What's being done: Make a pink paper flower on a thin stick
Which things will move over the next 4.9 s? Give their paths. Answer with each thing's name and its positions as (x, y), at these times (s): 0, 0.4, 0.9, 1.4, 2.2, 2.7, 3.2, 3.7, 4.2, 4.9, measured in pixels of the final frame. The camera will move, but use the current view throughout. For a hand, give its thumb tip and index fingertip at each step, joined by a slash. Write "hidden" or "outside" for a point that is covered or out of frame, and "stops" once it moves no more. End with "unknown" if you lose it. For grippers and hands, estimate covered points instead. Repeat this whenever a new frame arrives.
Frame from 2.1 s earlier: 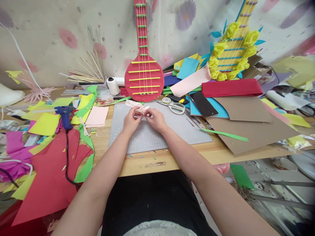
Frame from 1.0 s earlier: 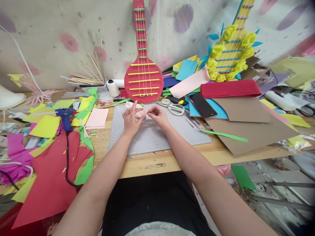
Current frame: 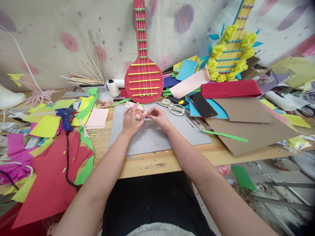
left hand: (144, 117)/(140, 103) (143, 117)/(140, 103) (143, 118)/(140, 103) (142, 116)/(141, 104) (138, 115)/(132, 105) (138, 115)/(133, 105) (140, 116)/(137, 107) (139, 118)/(141, 110) (139, 120)/(140, 110) (139, 120)/(139, 112)

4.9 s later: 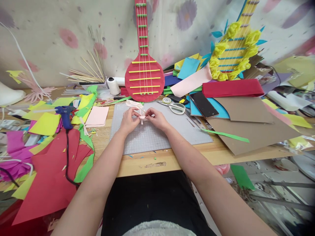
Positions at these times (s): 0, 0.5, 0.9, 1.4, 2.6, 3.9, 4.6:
left hand: (139, 119)/(139, 111) (143, 118)/(139, 111) (142, 120)/(142, 112) (143, 118)/(140, 112) (138, 112)/(140, 111) (142, 116)/(141, 112) (145, 117)/(144, 117)

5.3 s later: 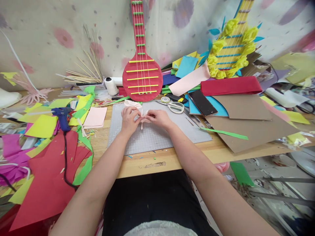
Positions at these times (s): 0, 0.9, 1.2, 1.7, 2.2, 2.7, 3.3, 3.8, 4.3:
pink paper flower: (143, 119) (142, 119) (142, 119) (143, 119) (143, 120) (144, 120) (144, 120) (144, 120) (147, 104)
left hand: (144, 117)/(141, 116) (141, 116)/(141, 118) (141, 116)/(141, 119) (142, 117)/(141, 118) (141, 117)/(141, 119) (141, 117)/(140, 119) (142, 115)/(140, 118) (142, 116)/(141, 116) (146, 110)/(147, 113)
right hand: (145, 117)/(147, 119) (143, 119)/(144, 118) (143, 118)/(144, 119) (144, 118)/(144, 117) (144, 118)/(145, 119) (145, 117)/(145, 119) (146, 117)/(145, 119) (146, 116)/(146, 118) (147, 109)/(146, 111)

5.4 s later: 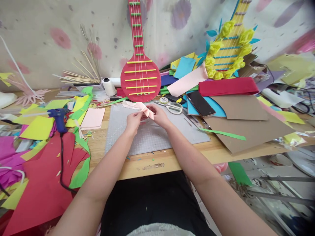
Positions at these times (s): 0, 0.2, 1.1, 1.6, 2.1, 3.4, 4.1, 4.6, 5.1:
pink paper flower: (146, 110) (145, 110) (149, 107) (134, 108) (134, 109) (140, 110) (139, 108) (141, 106) (147, 104)
thin wooden stick: hidden hidden (156, 121) (145, 113) (144, 114) (151, 121) (144, 116) (145, 115) (150, 112)
left hand: (145, 110)/(147, 114) (145, 109)/(147, 112) (148, 108)/(147, 108) (136, 108)/(137, 108) (135, 108)/(134, 108) (137, 110)/(137, 111) (137, 110)/(137, 110) (137, 109)/(139, 111) (141, 109)/(143, 111)
right hand: (144, 115)/(144, 108) (145, 113)/(144, 107) (150, 108)/(149, 106) (145, 115)/(150, 114) (144, 113)/(150, 118) (146, 113)/(147, 111) (142, 117)/(147, 116) (147, 117)/(148, 120) (144, 111)/(149, 118)

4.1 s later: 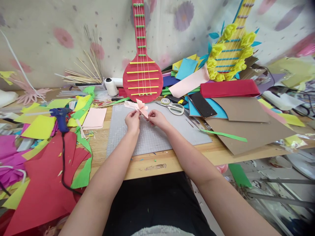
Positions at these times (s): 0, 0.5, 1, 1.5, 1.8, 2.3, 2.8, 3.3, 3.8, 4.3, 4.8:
pink paper flower: (141, 108) (143, 107) (149, 105) (147, 109) (149, 111) (147, 110) (144, 108) (143, 111) (149, 109) (150, 110) (141, 106)
thin wooden stick: (146, 116) (147, 115) (152, 112) (156, 120) (155, 120) (151, 117) (152, 115) (153, 113) (156, 128) (156, 127) (145, 117)
left hand: (139, 110)/(139, 111) (139, 109)/(141, 111) (144, 110)/(145, 112) (145, 114)/(145, 115) (143, 115)/(145, 113) (140, 112)/(141, 111) (144, 109)/(144, 111) (144, 110)/(144, 112) (148, 111)/(147, 113) (146, 109)/(146, 111) (138, 108)/(138, 110)
right hand: (144, 117)/(149, 117) (148, 117)/(150, 120) (146, 112)/(151, 118) (148, 111)/(151, 118) (149, 112)/(151, 119) (147, 112)/(150, 120) (147, 115)/(149, 119) (148, 112)/(150, 111) (151, 111)/(151, 111) (151, 111)/(152, 110) (144, 117)/(148, 119)

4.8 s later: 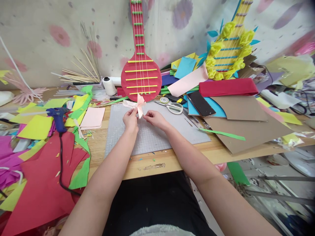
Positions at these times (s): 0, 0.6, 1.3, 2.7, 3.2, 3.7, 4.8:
left hand: (137, 107)/(136, 109) (135, 106)/(136, 111) (137, 112)/(137, 110) (137, 113)/(131, 109) (136, 113)/(132, 108) (135, 113)/(129, 109) (136, 110)/(132, 108)

